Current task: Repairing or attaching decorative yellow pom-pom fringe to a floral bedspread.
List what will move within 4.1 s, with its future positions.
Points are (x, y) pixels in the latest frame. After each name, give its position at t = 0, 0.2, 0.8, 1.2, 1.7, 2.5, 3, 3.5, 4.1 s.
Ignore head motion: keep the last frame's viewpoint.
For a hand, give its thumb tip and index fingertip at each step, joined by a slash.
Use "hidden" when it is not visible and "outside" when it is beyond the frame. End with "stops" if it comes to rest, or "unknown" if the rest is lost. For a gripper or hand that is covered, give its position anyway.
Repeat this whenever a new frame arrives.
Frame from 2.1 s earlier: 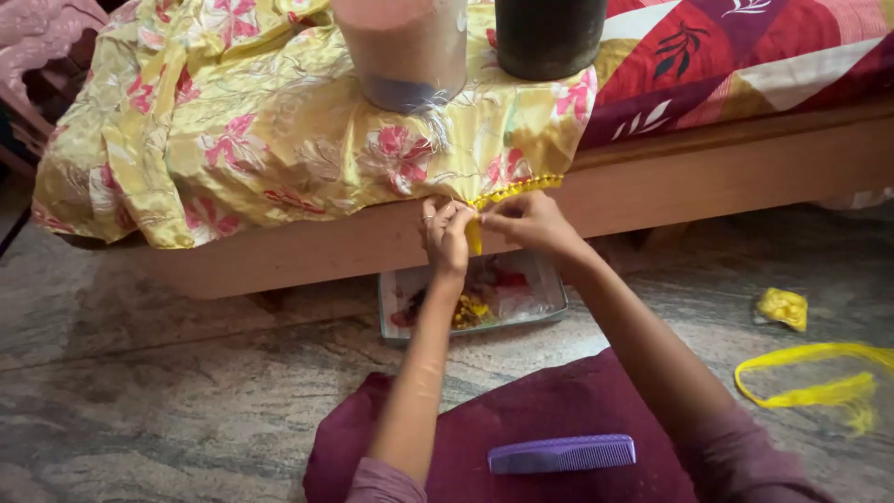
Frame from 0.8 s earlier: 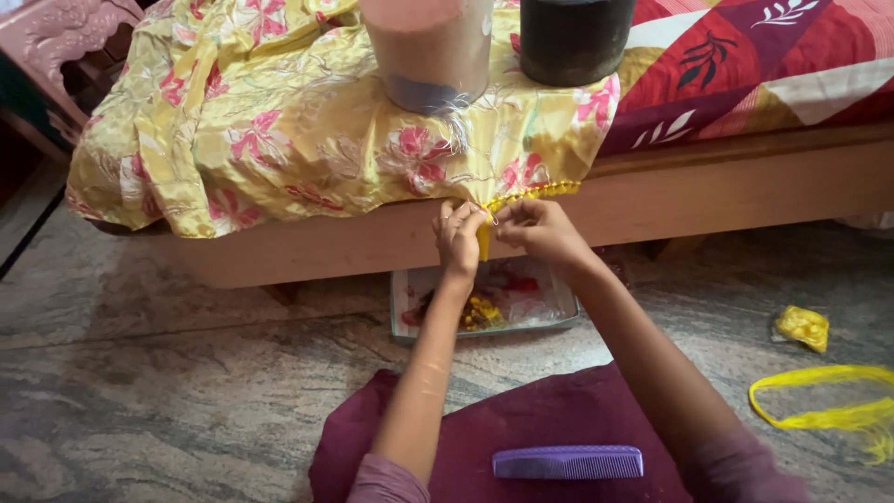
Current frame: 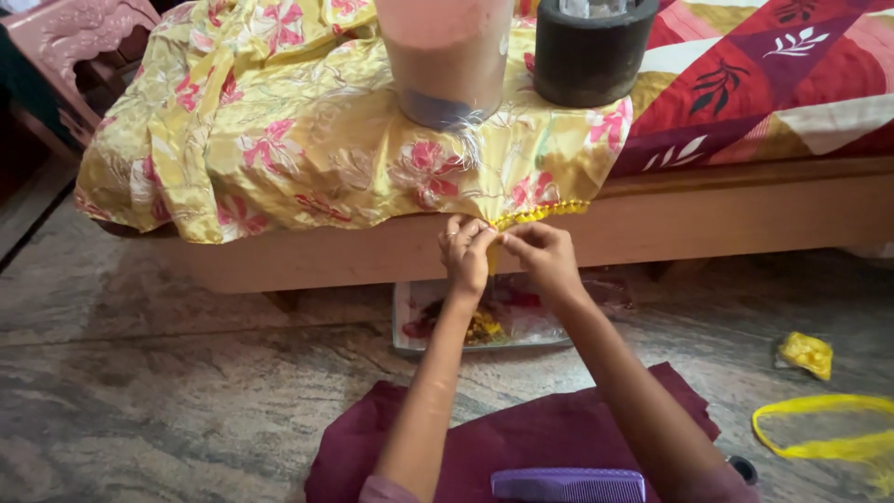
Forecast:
short yellow thread bundle: (493, 256) (493, 254) (494, 253) (496, 256) (505, 248) (513, 240) (514, 236) (513, 234) (506, 235)
yellow floral cloth: (330, 129) (327, 127) (325, 130) (326, 129) (331, 132) (348, 131) (361, 140) (362, 140) (353, 136)
left hand: (492, 230)/(492, 234) (494, 229)/(491, 235) (495, 232)/(493, 239) (498, 232)/(492, 230) (498, 223)/(500, 211) (506, 210)/(501, 209) (506, 207)/(504, 206) (499, 201)/(502, 207) (494, 197)/(494, 200)
right hand: (505, 239)/(504, 239) (508, 234)/(504, 230) (513, 228)/(512, 230) (502, 225)/(496, 225) (516, 216)/(509, 218) (521, 210)/(522, 203) (516, 215)/(518, 203) (518, 208)/(520, 205) (514, 210)/(515, 211)

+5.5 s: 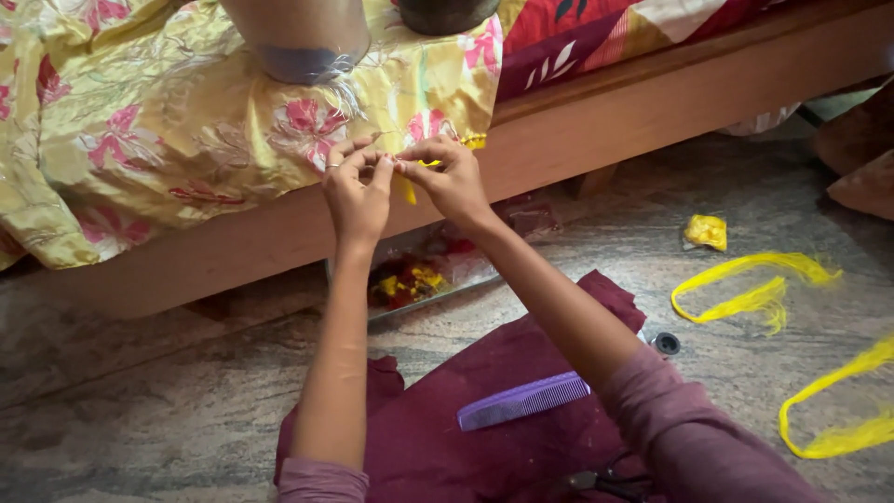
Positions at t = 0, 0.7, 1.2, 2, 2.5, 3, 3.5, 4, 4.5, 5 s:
black-handled scissors: (598, 481) (598, 481) (598, 481) (603, 472) (606, 467) (567, 345) (469, 245) (437, 250) stops
short yellow thread bundle: (409, 191) (405, 175) (408, 173) (370, 189) (379, 163) (392, 185) (363, 199) (359, 225) (368, 221) (377, 216)
yellow floral cloth: (203, 120) (197, 123) (201, 122) (261, 104) (273, 96) (234, 114) (183, 109) (166, 128) (175, 128) (180, 126)
left hand: (386, 157)/(385, 158) (377, 140)/(396, 173) (388, 127)/(387, 159) (351, 146)/(335, 116) (385, 154)/(353, 153) (374, 154)/(348, 164) (334, 181)/(340, 177) (330, 184)/(336, 188) (342, 188)/(347, 192) (351, 189)/(355, 192)
right hand: (401, 167)/(402, 157) (418, 145)/(419, 144) (411, 143)/(415, 141) (550, 463)/(531, 442) (642, 499)/(633, 463) (567, 382)/(584, 373) (496, 285)/(506, 288) (476, 274)/(493, 287) stops

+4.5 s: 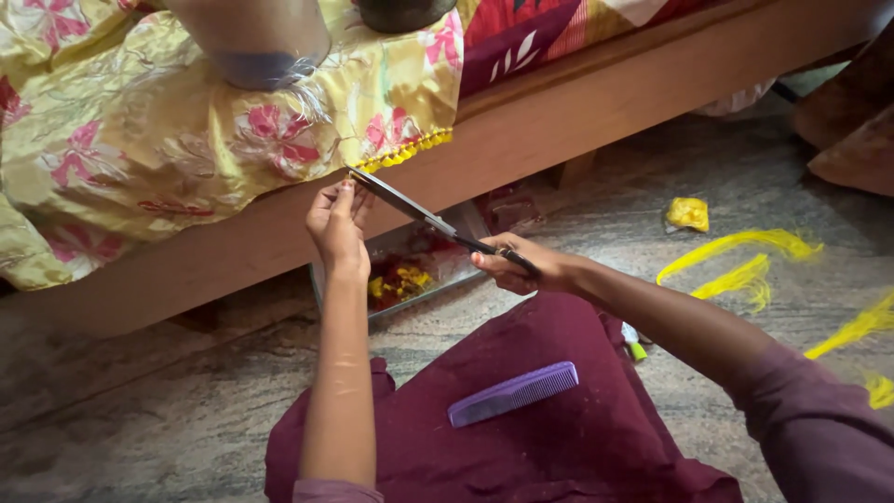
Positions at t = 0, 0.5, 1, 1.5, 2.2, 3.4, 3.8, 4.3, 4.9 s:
black-handled scissors: (444, 228) (449, 225) (484, 245) (498, 229) (502, 214) (477, 186) (469, 186) stops
short yellow thread bundle: (373, 209) (382, 204) (390, 200) (390, 200) (398, 218) (385, 234) stops
yellow floral cloth: (179, 133) (182, 129) (182, 146) (182, 150) (177, 156) (173, 143) stops
left hand: (344, 182)/(349, 186) (352, 183)/(356, 186) (367, 198)/(356, 191) (362, 188)/(365, 181) (372, 184)/(389, 195) (379, 204)/(395, 201) (380, 207)/(398, 207) (380, 204)/(397, 207) (380, 201)/(393, 202)
right hand: (474, 254)/(493, 265) (477, 260)/(496, 268) (512, 283)/(531, 289) (529, 269)/(547, 272) (539, 261)/(571, 230) (526, 222)/(544, 193) (513, 219)/(529, 187) (513, 219)/(533, 185) (510, 234)/(525, 197)

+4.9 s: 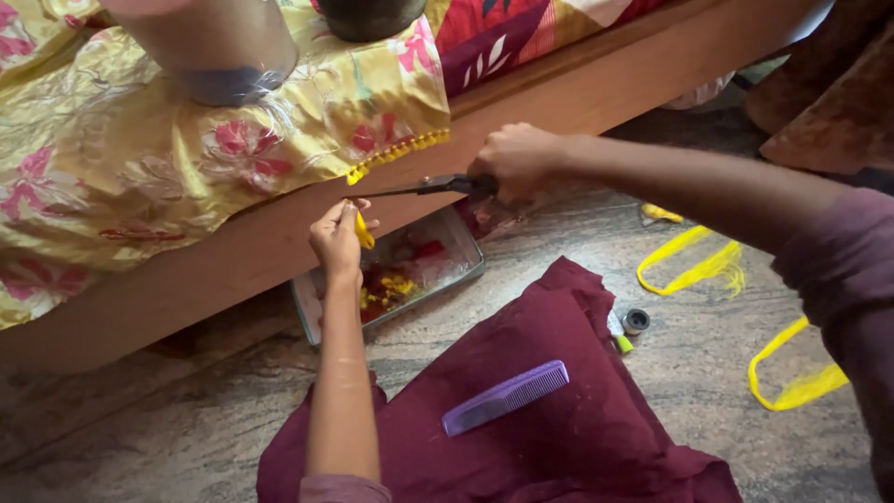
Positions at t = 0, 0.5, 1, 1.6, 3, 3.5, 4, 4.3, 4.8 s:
black-handled scissors: (436, 184) (560, 419) (569, 437) hidden hidden hidden hidden hidden hidden
short yellow thread bundle: (363, 232) (344, 228) (376, 243) (523, 323) stops
yellow floral cloth: (147, 151) (147, 151) (147, 151) (147, 151) (102, 154) (94, 155) (96, 149) (92, 147) (83, 156)
left hand: (350, 202)/(364, 202) (336, 211)/(347, 206) (359, 227)/(374, 223) (360, 269)/(356, 271) (342, 189)/(344, 192) (361, 192)/(372, 195) (317, 205)/(352, 184) (313, 207)/(349, 183) (317, 198)/(319, 198)
right hand: (483, 227)/(496, 188) (592, 457)/(590, 413) (399, 285)/(396, 245) (550, 342)/(555, 339) (550, 337)/(555, 336) (549, 338)/(554, 337) (552, 337)/(555, 337) (549, 338)/(554, 335) (556, 341)/(550, 320)

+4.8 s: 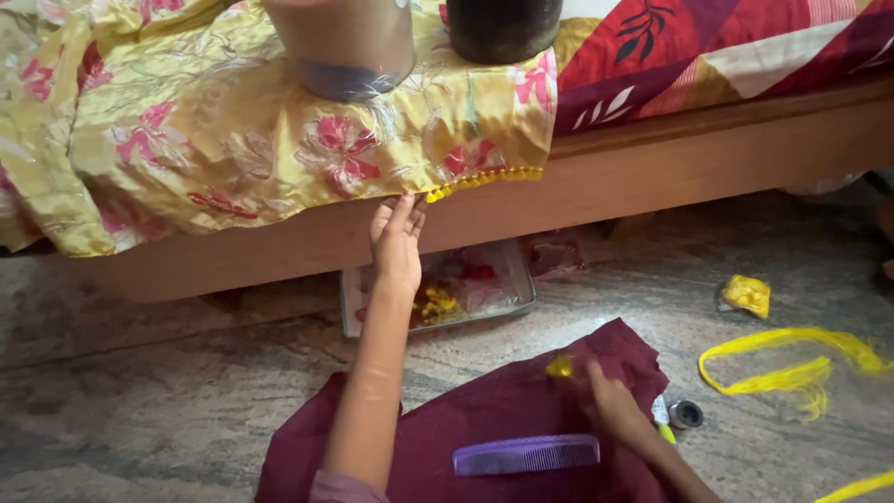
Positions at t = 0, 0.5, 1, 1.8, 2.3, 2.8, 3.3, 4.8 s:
short yellow thread bundle: (560, 367) (476, 300) (449, 268) (450, 242) (451, 247) (448, 243) (448, 245) (450, 254)
right hand: (589, 395)/(588, 372) (474, 272)/(472, 270) (439, 224)/(434, 211) (437, 212)/(433, 210) stops

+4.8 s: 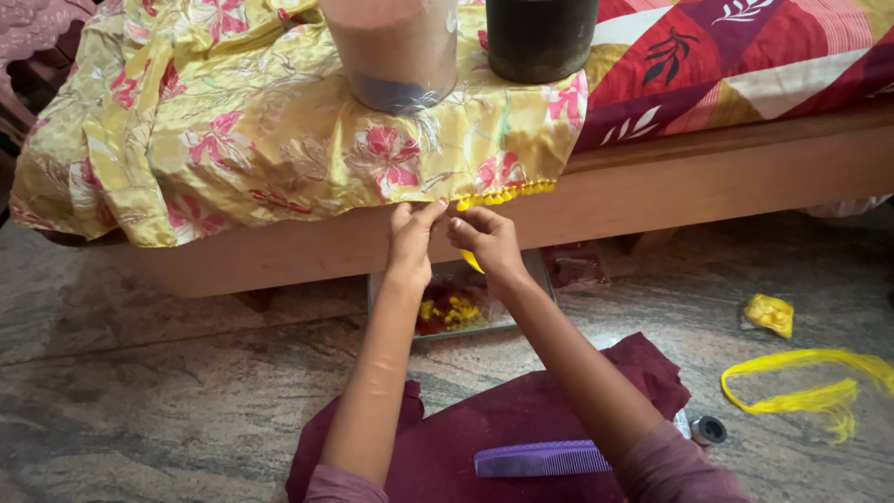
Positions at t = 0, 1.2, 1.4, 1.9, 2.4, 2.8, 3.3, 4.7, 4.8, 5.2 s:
short yellow thread bundle: (471, 260) (459, 262) (456, 266) (450, 243) (476, 227) (472, 233) (467, 233) (460, 203) (459, 195) (475, 211)
thin metal hook needle: hidden hidden hidden (447, 209) (475, 191) (492, 178) (472, 166) hidden hidden hidden
yellow floral cloth: (282, 130) (279, 128) (276, 128) (280, 128) (287, 131) (290, 138) (289, 144) stops
left hand: (441, 200)/(434, 197) (437, 201)/(433, 210) (431, 199)/(438, 203) (439, 206)/(442, 212) (450, 207)/(442, 202) (464, 208)/(474, 191) (458, 201)/(470, 197) (451, 212)/(468, 206) (457, 215)/(469, 207) (459, 219)/(452, 219)
right hand: (454, 222)/(451, 216) (453, 221)/(449, 220) (452, 222)/(448, 220) (460, 231)/(475, 218) (485, 179)/(487, 175) (478, 178)/(479, 174) (459, 173)/(460, 172) (475, 130)/(475, 132) (475, 131)/(476, 132) (516, 162)/(512, 159)

